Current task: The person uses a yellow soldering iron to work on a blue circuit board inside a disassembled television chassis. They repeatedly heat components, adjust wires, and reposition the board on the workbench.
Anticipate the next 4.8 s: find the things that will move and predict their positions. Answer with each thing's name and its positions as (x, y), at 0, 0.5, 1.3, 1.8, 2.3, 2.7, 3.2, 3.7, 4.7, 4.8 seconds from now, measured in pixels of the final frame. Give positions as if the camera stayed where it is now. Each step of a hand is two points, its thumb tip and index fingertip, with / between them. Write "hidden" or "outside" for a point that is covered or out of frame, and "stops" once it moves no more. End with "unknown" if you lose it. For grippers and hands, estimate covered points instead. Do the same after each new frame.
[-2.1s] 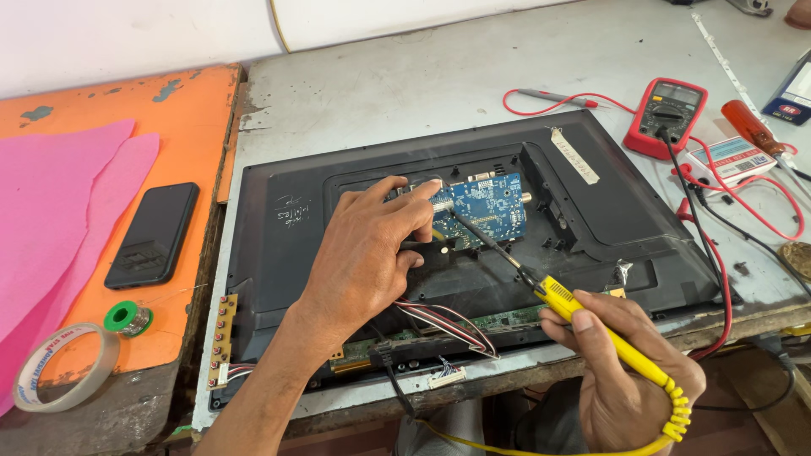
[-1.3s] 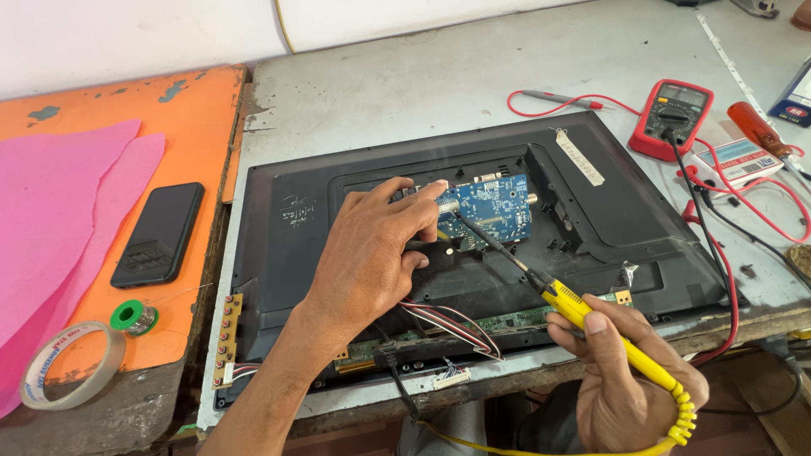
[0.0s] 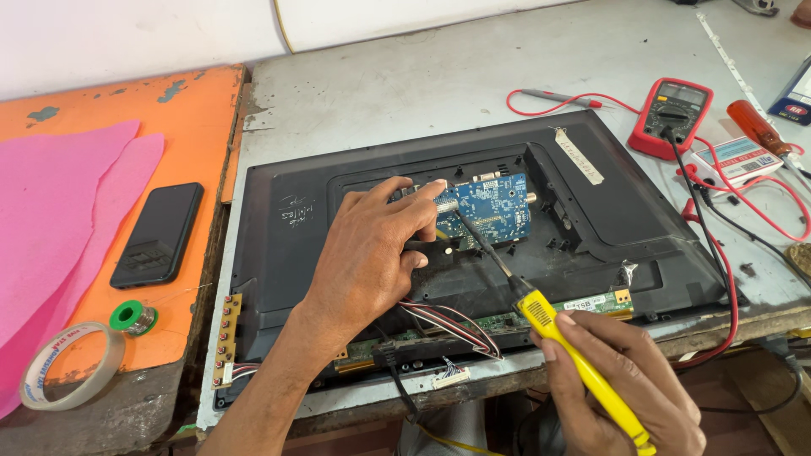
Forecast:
yellow soldering iron: (539, 313) (556, 303) (552, 302) (554, 295) (552, 295) (554, 296) (547, 294) (546, 295) (597, 316) (596, 319)
blue circuit board: (464, 212) (482, 206) stops
left hand: (424, 260)/(446, 193) (444, 255)/(464, 188) (446, 252)/(467, 187) (449, 250)/(470, 187) (450, 248)/(469, 189) (452, 250)/(471, 193) (453, 250)/(472, 193) (453, 250)/(471, 193) (473, 225)/(449, 231) (472, 224)/(449, 225)
right hand: (554, 339)/(563, 314) (568, 328)/(580, 304) (566, 326)/(575, 305) (568, 319)/(577, 298) (566, 316)/(574, 296) (566, 316)/(574, 294) (559, 316)/(566, 296) (562, 313)/(566, 296) (608, 344)/(617, 329) (609, 347)/(619, 332)

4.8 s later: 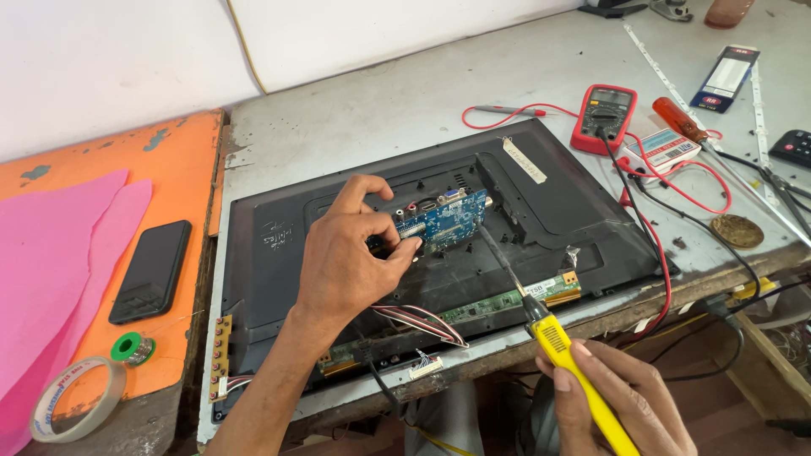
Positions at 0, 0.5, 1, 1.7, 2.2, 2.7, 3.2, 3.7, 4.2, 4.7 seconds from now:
yellow soldering iron: (551, 336) (535, 345) (515, 340) (514, 323) (512, 322) (517, 321) (515, 320) (515, 319) (523, 317) (532, 318)
left hand: (417, 248)/(393, 251) (420, 234)/(412, 205) (412, 234)/(410, 214) (412, 236)/(409, 226) (410, 237)/(407, 224) (412, 238)/(409, 221) (412, 237)/(408, 219) (411, 236)/(407, 219) (392, 244)/(406, 226) (395, 246)/(407, 227)
right hand: (567, 365)/(576, 348) (549, 373)/(558, 353) (532, 361)/(536, 343) (533, 345)/(534, 327) (532, 346)/(533, 326) (539, 345)/(537, 323) (533, 346)/(538, 323) (533, 342)/(537, 320) (543, 338)/(541, 318) (557, 340)/(554, 321)

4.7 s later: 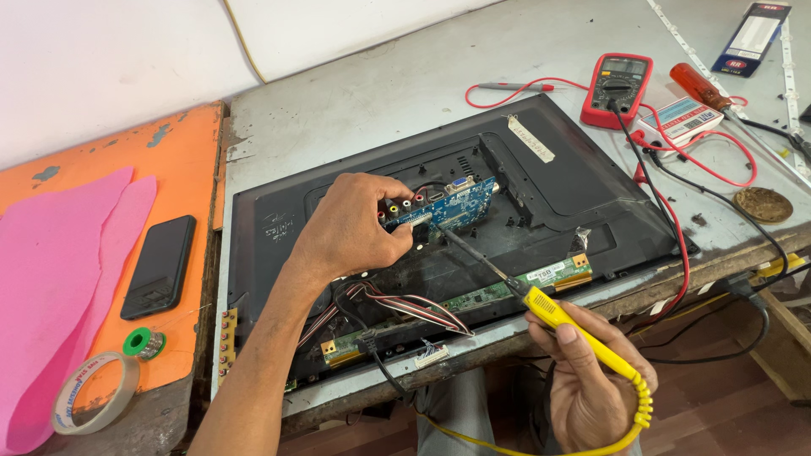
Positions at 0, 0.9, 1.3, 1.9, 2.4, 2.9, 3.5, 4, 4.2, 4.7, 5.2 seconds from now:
left hand: (399, 235)/(411, 216) (420, 261)/(415, 214) (421, 257)/(415, 210) (421, 255)/(416, 208) (422, 250)/(418, 211) (421, 249)/(419, 210) (425, 248)/(422, 209) (424, 248)/(419, 217) (425, 247)/(422, 209) (426, 247)/(426, 204) (424, 250)/(433, 200)

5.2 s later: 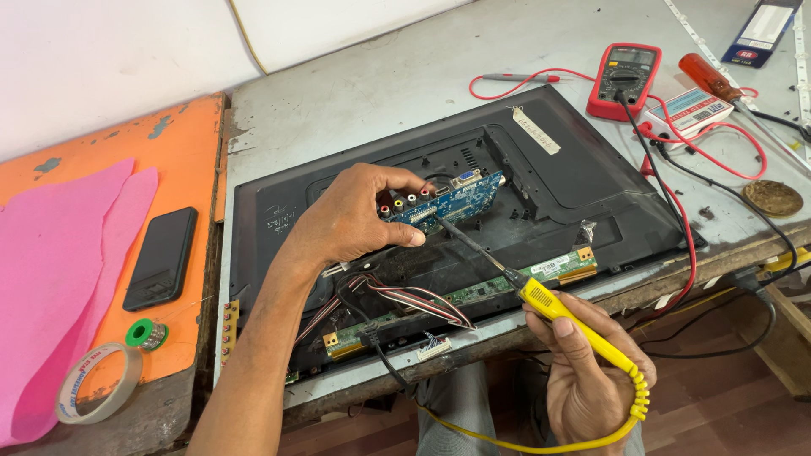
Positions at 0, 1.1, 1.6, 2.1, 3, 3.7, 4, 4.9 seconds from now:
yellow soldering iron: (539, 298) (541, 298) (544, 302) (544, 306) (531, 291) (529, 289) (526, 289) (521, 293)
blue circuit board: (430, 212) (429, 213) (431, 217) (420, 232) (415, 210) (411, 207) stops
left hand: (422, 246)/(430, 196) (423, 247)/(423, 201) (420, 248)/(423, 206) (422, 185)/(426, 215) (413, 213)/(427, 193) (413, 208)/(424, 195) (413, 206)/(421, 196) (407, 208)/(417, 198)
right hand: (566, 319)/(565, 298) (567, 321)/(564, 302) (570, 324)/(570, 303) (570, 328)/(572, 304) (555, 310)/(553, 288) (551, 310)/(552, 288) (550, 309)/(551, 287) (542, 311)/(544, 293)

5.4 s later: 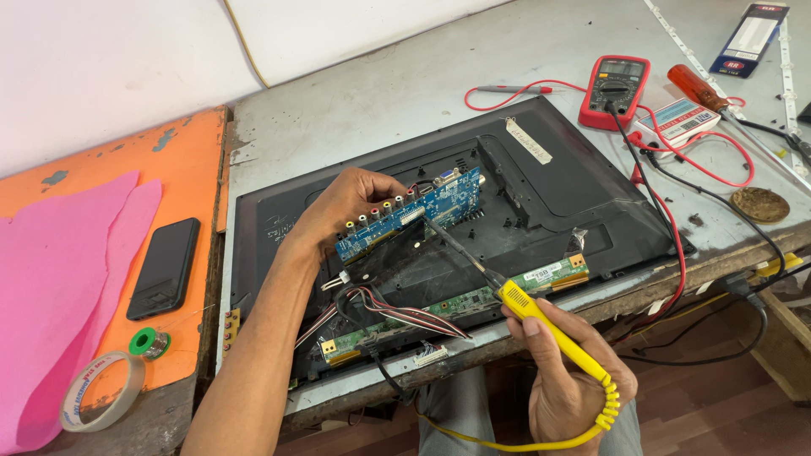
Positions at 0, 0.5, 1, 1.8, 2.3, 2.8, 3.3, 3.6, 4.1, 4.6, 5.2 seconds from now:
yellow soldering iron: (518, 299) (610, 309) (575, 206) (546, 206) (547, 199) stops
blue circuit board: (409, 215) (423, 237) (464, 276) (446, 271) stops
left hand: (409, 216)/(416, 202) (429, 219)/(436, 217) (467, 266)/(467, 262) (454, 266)/(456, 257) (450, 259)/(453, 251) (455, 260)/(454, 254) (453, 264)/(461, 255) stops
right hand: (535, 317)/(538, 301) (631, 338)/(647, 314) (507, 274)/(552, 240) (492, 265)/(531, 241) (489, 257)/(529, 239) stops

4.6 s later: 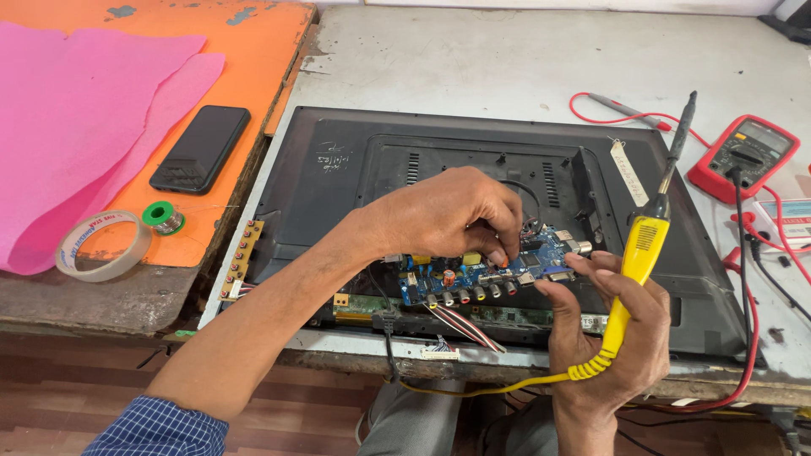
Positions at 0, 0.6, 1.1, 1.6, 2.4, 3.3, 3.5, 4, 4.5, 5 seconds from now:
yellow soldering iron: (645, 242) (641, 242) (641, 243) (606, 233) (643, 238) (647, 238) (646, 239) (650, 238) (648, 237) (653, 231)
left hand: (502, 266)/(513, 260) (498, 264)/(514, 258) (496, 263)/(512, 259) (462, 247)/(492, 241) (470, 238)/(529, 234) (520, 216)/(511, 213) (523, 210)/(514, 210) (523, 214)/(512, 207) (519, 215)/(508, 211) (515, 197)/(507, 201)
right hand: (541, 274)/(605, 278) (543, 273)/(603, 276) (540, 274)/(602, 276) (524, 274)/(573, 265) (537, 270)/(606, 268) (548, 270)/(615, 267) (545, 268)/(612, 268) (549, 268)/(614, 269) (546, 268)/(613, 268) (551, 265)/(616, 259)

